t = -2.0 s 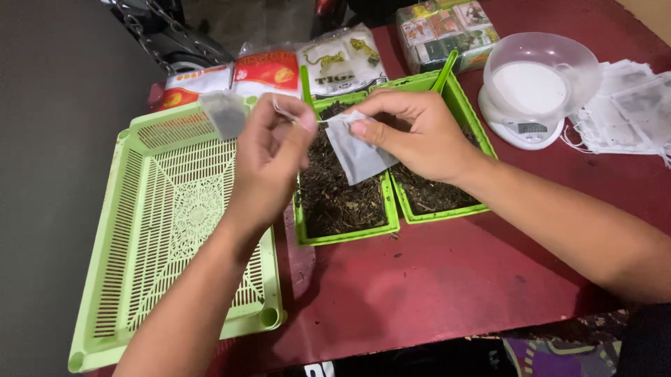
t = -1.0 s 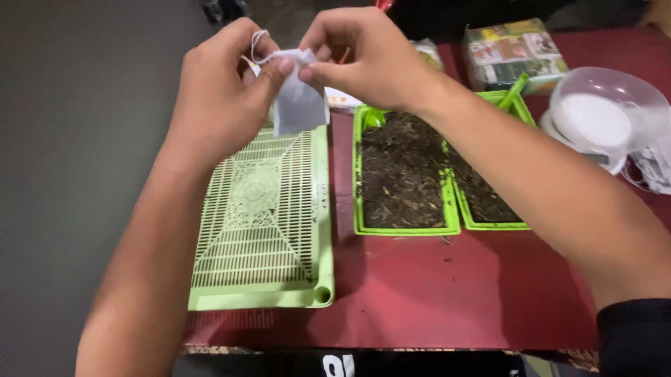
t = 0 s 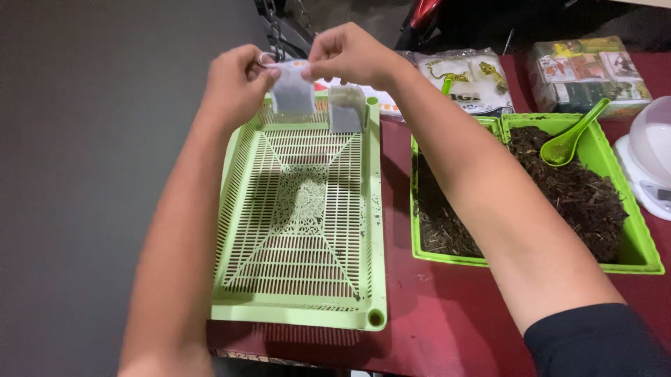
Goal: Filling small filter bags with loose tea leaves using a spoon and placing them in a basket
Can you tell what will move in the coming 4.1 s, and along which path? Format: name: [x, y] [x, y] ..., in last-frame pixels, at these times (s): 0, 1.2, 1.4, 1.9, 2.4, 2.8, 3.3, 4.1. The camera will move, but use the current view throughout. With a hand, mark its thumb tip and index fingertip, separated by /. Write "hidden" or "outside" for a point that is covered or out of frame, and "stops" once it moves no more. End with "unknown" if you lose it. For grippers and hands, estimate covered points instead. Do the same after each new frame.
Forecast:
white drawstring filter bag: [292, 89] [308, 107] [310, 110] [310, 112] [311, 113] [312, 110] [321, 113] [320, 116]
left hand: [273, 76]/[272, 71] [287, 90]/[282, 79] [289, 93]/[280, 72] [292, 100]/[291, 94] [287, 100]/[284, 95] [289, 96]/[283, 73] [326, 89]/[327, 74] [325, 86]/[322, 86]
right hand: [306, 80]/[313, 76] [325, 83]/[326, 77] [325, 89]/[336, 76] [327, 90]/[333, 76] [325, 92]/[323, 90] [326, 85]/[329, 81] [363, 91]/[360, 87] [362, 82]/[356, 85]

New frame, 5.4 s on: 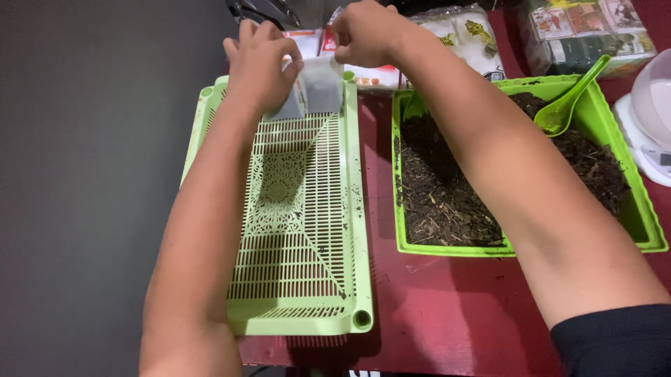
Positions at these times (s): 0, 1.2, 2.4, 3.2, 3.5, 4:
white drawstring filter bag: [292, 101] [290, 99] [264, 86] stops
left hand: [297, 64]/[294, 64] [277, 69]/[260, 46] outside outside outside outside
right hand: [344, 55]/[350, 55] [349, 46]/[351, 37] outside outside outside outside

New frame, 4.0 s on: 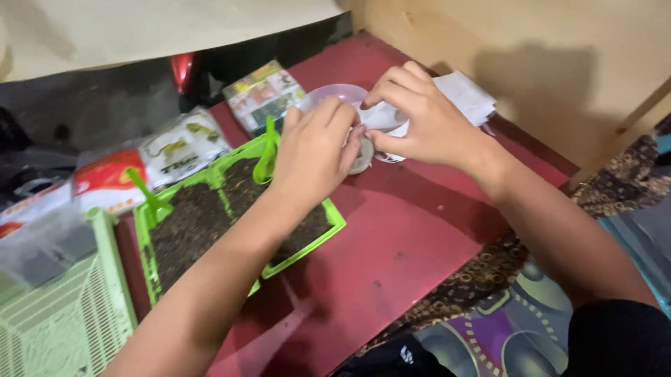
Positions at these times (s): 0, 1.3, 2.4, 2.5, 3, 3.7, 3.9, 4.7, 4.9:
white drawstring filter bag: [362, 150] [186, 231] [196, 213] [196, 218] [202, 214] [201, 231] [198, 231] [189, 240] [179, 224]
left hand: [357, 131]/[352, 122] [175, 232]/[167, 230] [190, 234]/[168, 228] [218, 240]/[192, 234] [205, 240]/[197, 239] [198, 245]/[202, 241] [190, 242]/[191, 248] [173, 239]/[175, 244] [186, 253]/[170, 229]
right hand: [372, 134]/[368, 110] [203, 216]/[198, 214] [202, 219]/[188, 175] [202, 221]/[187, 176] [200, 227]/[183, 187] [207, 224]/[170, 204] [210, 226]/[175, 199] [214, 241]/[207, 237] [194, 222]/[190, 224]

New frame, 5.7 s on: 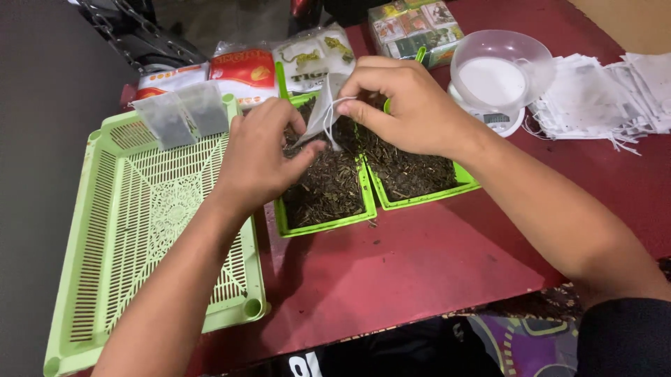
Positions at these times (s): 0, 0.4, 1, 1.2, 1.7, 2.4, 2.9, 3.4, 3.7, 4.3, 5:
white drawstring filter bag: [324, 108] [310, 134] [311, 134] [311, 137] [313, 138] [310, 138] stops
green plastic spoon: [418, 59] [418, 59] [418, 59] [418, 59] [408, 90] [404, 88] [407, 87] [410, 85] [412, 84] [413, 93] [421, 74]
left hand: [321, 146]/[299, 135] [350, 168]/[325, 103] [336, 153]/[321, 119] [336, 155]/[321, 122] [331, 157]/[324, 129] [331, 156]/[322, 126] [330, 158]/[320, 128] [330, 156]/[318, 127] stops
right hand: [344, 108]/[348, 109] [333, 138]/[329, 136] [353, 97]/[347, 93] [394, 50]/[389, 45] [421, 75]/[418, 45] [407, 61]/[406, 56] [407, 68]/[405, 61] [399, 86]/[397, 77] [413, 75]/[404, 71] [413, 70]/[410, 79] [434, 41]/[431, 46]

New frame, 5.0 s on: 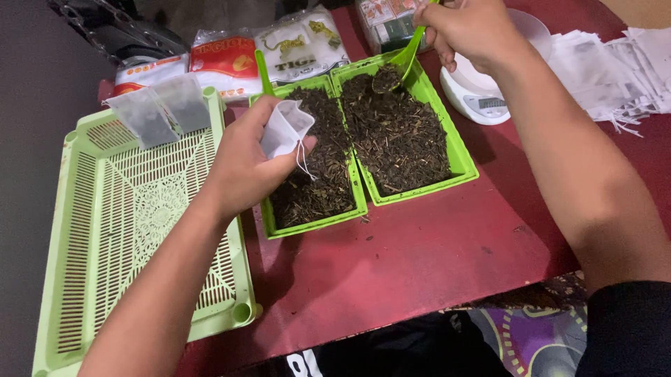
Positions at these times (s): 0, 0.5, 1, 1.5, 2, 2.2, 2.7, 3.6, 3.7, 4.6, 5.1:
green plastic spoon: [406, 54] [394, 53] [372, 64] [391, 90] [403, 65] [407, 70] [403, 79] [402, 56] [403, 58] [353, 88] [338, 87]
left hand: [309, 146]/[296, 115] [310, 147]/[296, 114] [310, 148]/[296, 114] [309, 146]/[297, 114] [309, 146]/[296, 114] [308, 145]/[296, 116] [311, 147]/[301, 116] [311, 149]/[300, 117] [311, 149]/[300, 118] [301, 157]/[296, 133] [301, 157]/[292, 136]
right hand: [421, 18]/[418, 24] [402, 29]/[397, 25] [385, 69]/[371, 62] [406, 89]/[392, 86] [404, 52]/[408, 56] [404, 42]/[410, 59] [411, 37]/[408, 62] [428, 4]/[421, 24] [427, 4]/[420, 27] [373, 25]/[364, 49] [348, 26]/[341, 40]

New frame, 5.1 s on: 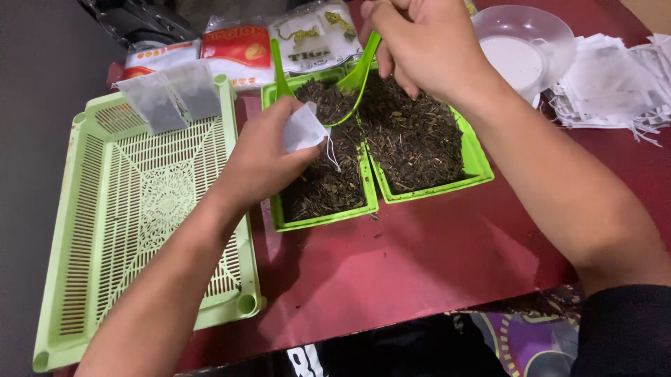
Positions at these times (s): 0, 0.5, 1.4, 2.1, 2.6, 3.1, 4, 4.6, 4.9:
white drawstring filter bag: [303, 128] [302, 128] [302, 121] [297, 117] [299, 114] [297, 112] [301, 114] [298, 110] [298, 108]
green plastic spoon: [358, 76] [353, 76] [339, 84] [326, 80] [316, 77] [312, 64] [394, 54] [414, 80] [426, 72]
left hand: [315, 147]/[306, 126] [312, 146]/[303, 125] [315, 141]/[302, 115] [313, 137]/[305, 116] [320, 128]/[314, 119] [321, 126]/[315, 108] [333, 124]/[316, 105] stops
right hand: [373, 12]/[364, 27] [374, 16]/[360, 40] [332, 33]/[338, 54] [331, 46]/[333, 44] [328, 53]/[330, 47] [330, 44]/[336, 41] [397, 28]/[400, 27] [417, 70]/[420, 71] [429, 57]/[431, 73]

